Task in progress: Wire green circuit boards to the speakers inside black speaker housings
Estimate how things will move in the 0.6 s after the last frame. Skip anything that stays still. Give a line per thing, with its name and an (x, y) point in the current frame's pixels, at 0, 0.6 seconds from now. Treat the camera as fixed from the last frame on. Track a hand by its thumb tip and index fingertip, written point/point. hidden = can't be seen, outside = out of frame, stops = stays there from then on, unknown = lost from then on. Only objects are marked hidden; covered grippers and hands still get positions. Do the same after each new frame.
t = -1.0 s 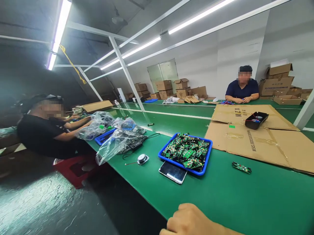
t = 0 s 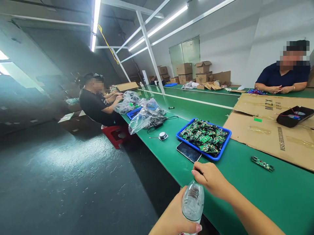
clear water bottle with green cap: (193, 202) (177, 208)
left hand: (199, 233)/(197, 195) (182, 231)/(183, 196)
right hand: (192, 170)/(197, 177) (188, 167)/(189, 159)

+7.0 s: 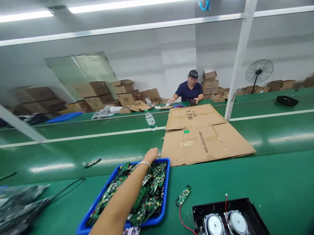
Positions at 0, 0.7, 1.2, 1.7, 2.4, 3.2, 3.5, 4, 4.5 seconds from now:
narrow green circuit board: (184, 195) (184, 195) (184, 195) (184, 195) (187, 191) (170, 192) (167, 195) (176, 217) (181, 220)
narrow green circuit board: hidden hidden (159, 146) (147, 198) (148, 194) stops
left hand: (165, 150)/(162, 149) (160, 150)/(159, 151) (155, 140)/(156, 141) (146, 211)/(150, 206) (186, 202)/(185, 190) (163, 202)/(157, 193) (157, 203)/(157, 199) (172, 223)/(171, 207) outside/(178, 220)

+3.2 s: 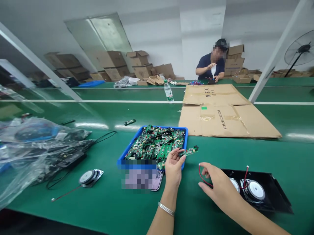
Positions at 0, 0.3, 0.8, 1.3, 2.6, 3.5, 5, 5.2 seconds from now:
narrow green circuit board: (189, 151) (187, 152) (197, 167) (203, 170) (203, 171) (234, 204) (235, 188) (236, 188)
left hand: (185, 155)/(179, 149) (180, 155)/(179, 153) (196, 170)/(194, 159) (207, 183)/(204, 168) (209, 178)/(205, 164) (243, 205)/(233, 193) (240, 190)/(241, 179) (240, 190)/(242, 179)
right hand: (205, 183)/(198, 169) (208, 173)/(202, 164) (207, 167)/(208, 174) (207, 167)/(209, 176) (249, 165)/(245, 161) (254, 184)/(248, 177) (247, 187)/(243, 190) (246, 187)/(242, 190)

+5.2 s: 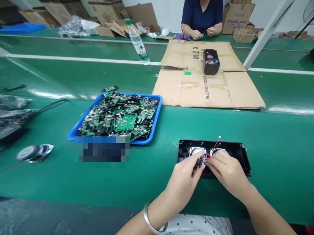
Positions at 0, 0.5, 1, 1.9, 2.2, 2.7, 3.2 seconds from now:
narrow green circuit board: (201, 161) (200, 169) (200, 168) (201, 158) (200, 161) (203, 162) (199, 162)
left hand: (203, 165)/(208, 154) (200, 169)/(211, 162) (201, 166)/(211, 160) (201, 161)/(203, 151) (202, 164)/(206, 153) (201, 166)/(210, 158) (202, 167)/(206, 158)
right hand: (209, 161)/(205, 164) (207, 163)/(203, 160) (208, 160)/(204, 158) (212, 160)/(208, 161) (212, 159)/(207, 161) (208, 163)/(207, 155) (214, 161)/(217, 143)

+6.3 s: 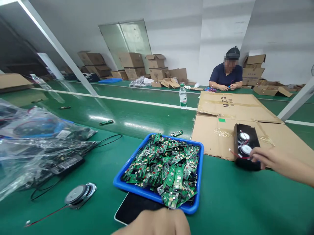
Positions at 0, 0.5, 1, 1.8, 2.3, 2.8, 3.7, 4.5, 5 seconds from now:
narrow green circuit board: (176, 133) (183, 132) (189, 132) outside outside outside outside outside outside
black housing with two speakers: hidden (263, 188) outside outside stops

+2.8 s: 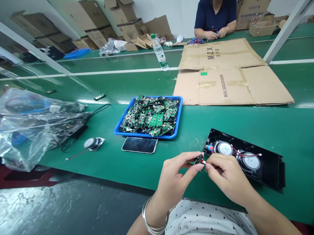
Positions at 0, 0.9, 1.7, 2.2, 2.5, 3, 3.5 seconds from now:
narrow green circuit board: (199, 160) (200, 168) (196, 163) (215, 178) (214, 158) (216, 164) (222, 169)
left hand: (200, 166)/(204, 156) (208, 175)/(210, 162) (207, 162)/(209, 156) (229, 170)/(227, 166) (231, 153)/(232, 148) (234, 160)/(234, 158) (235, 163)/(239, 162)
right hand: (208, 163)/(214, 176) (208, 163)/(216, 174) (226, 157)/(222, 159) (248, 154)/(245, 153) (245, 156)/(241, 161) (243, 157)/(244, 166) (242, 154)/(249, 168)

